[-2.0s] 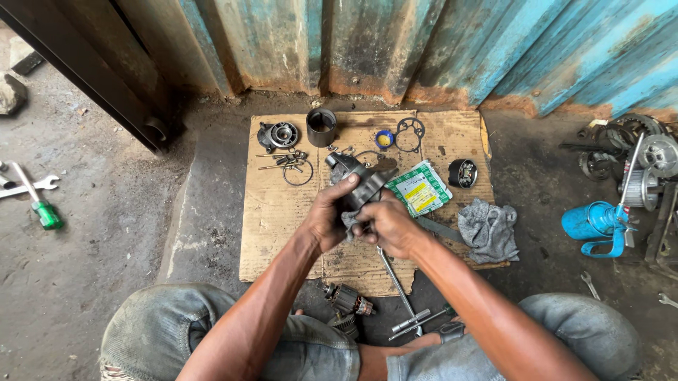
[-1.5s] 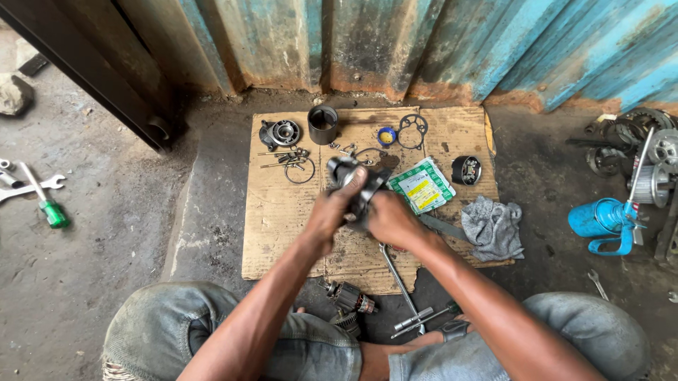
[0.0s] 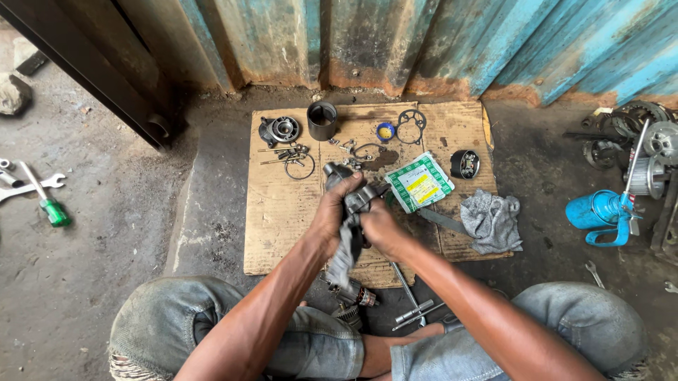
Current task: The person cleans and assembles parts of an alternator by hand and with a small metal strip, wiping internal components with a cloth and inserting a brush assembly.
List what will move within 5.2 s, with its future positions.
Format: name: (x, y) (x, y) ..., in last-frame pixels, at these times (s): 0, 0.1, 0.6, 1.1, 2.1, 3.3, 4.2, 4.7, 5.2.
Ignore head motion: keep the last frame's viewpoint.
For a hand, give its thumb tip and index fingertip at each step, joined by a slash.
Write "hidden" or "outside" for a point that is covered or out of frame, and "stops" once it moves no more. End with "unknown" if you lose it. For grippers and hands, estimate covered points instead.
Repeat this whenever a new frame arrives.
dark metal motor housing: (351, 190) (349, 191) (311, 165) (312, 164) (355, 178) (306, 162) (352, 177) (395, 167) (393, 160)
dark grey rag: (345, 249) (355, 249) (361, 222) (355, 213) (352, 236) (360, 210) (349, 240) (365, 243) (359, 246)
left hand: (358, 176)/(365, 188) (356, 175)/(361, 187) (288, 143)/(313, 144) (282, 140)/(327, 137) (364, 173)/(373, 170) (280, 147)/(314, 143) (329, 149)/(358, 162) (343, 228)/(342, 226) (372, 216)/(351, 179)
right hand: (354, 217)/(351, 221) (363, 223)/(361, 229) (381, 218)/(364, 211) (375, 216)/(363, 197) (380, 210)/(380, 208) (380, 208)/(370, 203) (370, 186)/(373, 172) (400, 166)/(414, 162) (399, 163)/(403, 160)

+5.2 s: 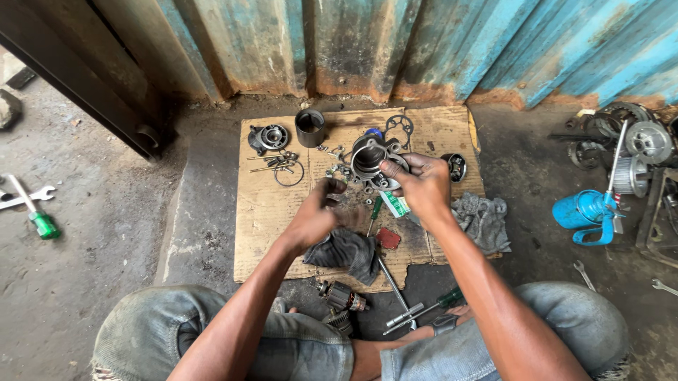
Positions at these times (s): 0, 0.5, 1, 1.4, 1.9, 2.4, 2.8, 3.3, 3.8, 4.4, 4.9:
dark metal motor housing: (377, 163) (320, 179) (323, 178) (316, 171) (324, 181) (345, 178) (350, 183) (352, 191) (352, 192) (354, 191) (358, 192)
flat metal blade strip: (416, 219) (415, 216) (415, 215) (418, 217) (426, 185) (412, 139) (403, 147) (394, 146) (388, 148) (398, 147) (384, 133)
green and white packet: (403, 195) (403, 195) (395, 181) (379, 163) stops
left hand: (357, 218)/(337, 183) (290, 153)/(333, 152) (282, 153)/(340, 153) (279, 152)/(327, 155) (307, 159)/(334, 156) (344, 197)/(342, 173) (344, 187)/(357, 191) (347, 194)/(361, 195) (345, 193)/(358, 194) (365, 212)/(335, 180) (359, 217)/(341, 173)
right hand: (383, 165)/(387, 162) (402, 201)/(398, 183) (435, 218)/(436, 219) (428, 218)/(431, 216) (419, 157)/(414, 152) (398, 156)/(394, 161) (379, 167)/(386, 170) (374, 169)/(378, 167) (363, 178)/(369, 174) (378, 173)/(380, 169) (374, 175)/(373, 169)

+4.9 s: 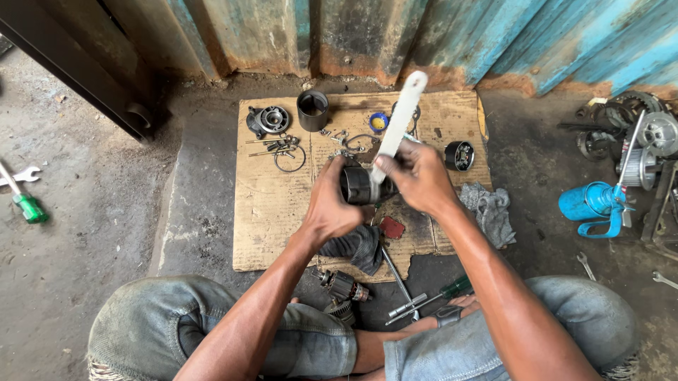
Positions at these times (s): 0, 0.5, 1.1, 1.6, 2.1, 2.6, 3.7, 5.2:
flat metal blade strip: (398, 125) (399, 125) (379, 145) (387, 138) (401, 132) (402, 134) (394, 131) (389, 138)
left hand: (364, 212)/(345, 165) (366, 216)/(357, 179) (359, 210)/(354, 176) (355, 208)/(352, 173) (373, 194)/(364, 157) (361, 187)/(357, 165) (349, 175)/(351, 173) (351, 176)/(355, 165)
right hand: (381, 167)/(379, 161) (381, 162)/(381, 158) (375, 175)/(374, 168) (373, 178)/(371, 169) (384, 167)/(382, 160) (379, 163)/(378, 160) (372, 166)/(373, 167) (370, 171)/(370, 172)

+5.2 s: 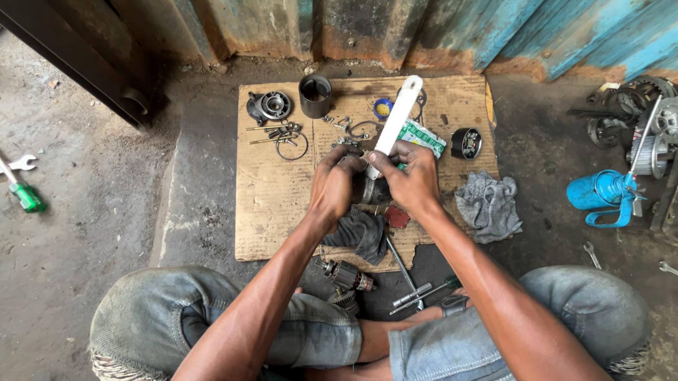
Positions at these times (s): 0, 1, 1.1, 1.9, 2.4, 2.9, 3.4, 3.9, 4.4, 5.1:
dark metal motor housing: (368, 186) (363, 182) (365, 184) (358, 184) (359, 188) (360, 184) (352, 183) (353, 184) (348, 186) (360, 184)
flat metal blade strip: (394, 126) (393, 122) (397, 125) (378, 136) (382, 135) (391, 132) (380, 141) (385, 129) (370, 136) (388, 127)
left hand: (355, 166)/(359, 155) (355, 165)/(356, 156) (358, 168)/(361, 161) (352, 159)/(351, 147) (348, 158)/(353, 160) (350, 155)/(349, 148) (340, 155)/(349, 153) (338, 155)/(348, 155) (330, 152)/(340, 157) (355, 155)/(337, 149)
right hand: (374, 161)/(374, 162) (375, 156)/(377, 163) (375, 157)/(374, 162) (368, 168)/(367, 172) (368, 168)/(366, 171) (370, 162)/(369, 165) (364, 171)/(365, 172) (366, 167)/(363, 167) (356, 170)/(357, 172) (370, 164)/(367, 161)

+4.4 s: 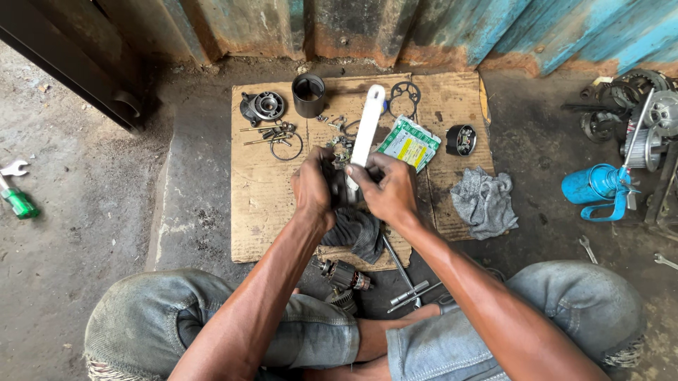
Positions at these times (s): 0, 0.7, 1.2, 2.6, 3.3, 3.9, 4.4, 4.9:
dark metal motor housing: (343, 186) (355, 184) (357, 188) (347, 184) (347, 191) stops
flat metal blade strip: (364, 135) (383, 127) (384, 131) (365, 128) (368, 133) (356, 144) (361, 136) (357, 142)
left hand: (325, 152)/(335, 157) (350, 155)/(332, 149) (345, 163)/(338, 157) (329, 154)/(339, 159) (340, 153)/(337, 160) (324, 151)/(332, 151) (325, 155)/(332, 156) (326, 157)/(341, 165)
right hand: (352, 170)/(352, 172) (365, 164)/(362, 161) (364, 164)/(362, 162) (353, 168)/(353, 167) (354, 167)/(355, 167) (349, 176)/(349, 172) (352, 171)/(353, 171) (346, 178)/(350, 176)

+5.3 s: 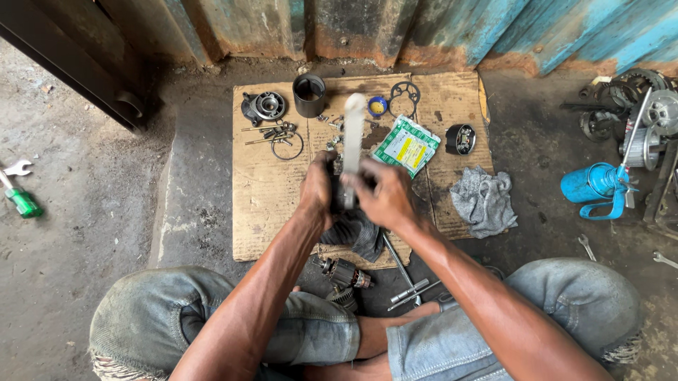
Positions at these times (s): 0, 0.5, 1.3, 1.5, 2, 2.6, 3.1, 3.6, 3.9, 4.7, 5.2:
dark metal motor housing: (342, 190) (342, 191) (312, 159) (308, 160) (325, 168) (342, 180) (346, 164) (339, 171) (336, 180) (334, 178) (333, 167)
light grey rag: (483, 201) (483, 201) (483, 201) (483, 201) (507, 203) (346, 181) (377, 184) (369, 157) (367, 170) (359, 177) (463, 176)
flat metal blade strip: (353, 144) (351, 148) (412, 190) (432, 222) (450, 223) stops
left hand: (326, 158)/(337, 160) (324, 158)/(340, 165) (281, 126)/(293, 133) (276, 127)/(288, 135) (299, 130)/(310, 145) (333, 148)/(344, 157) (362, 167)/(350, 134) (328, 143)/(333, 138) (333, 148)/(350, 155) (326, 142)/(346, 154) (310, 133)/(322, 137)
right hand: (345, 181)/(347, 177) (348, 184)/(351, 184) (414, 199)/(421, 195) (435, 213)/(442, 205) (470, 188)/(476, 183) (350, 200)/(346, 162) (368, 168)/(371, 168) (351, 183)/(350, 167) (345, 208)/(352, 177) (364, 208)/(350, 202) (483, 152)/(465, 142)

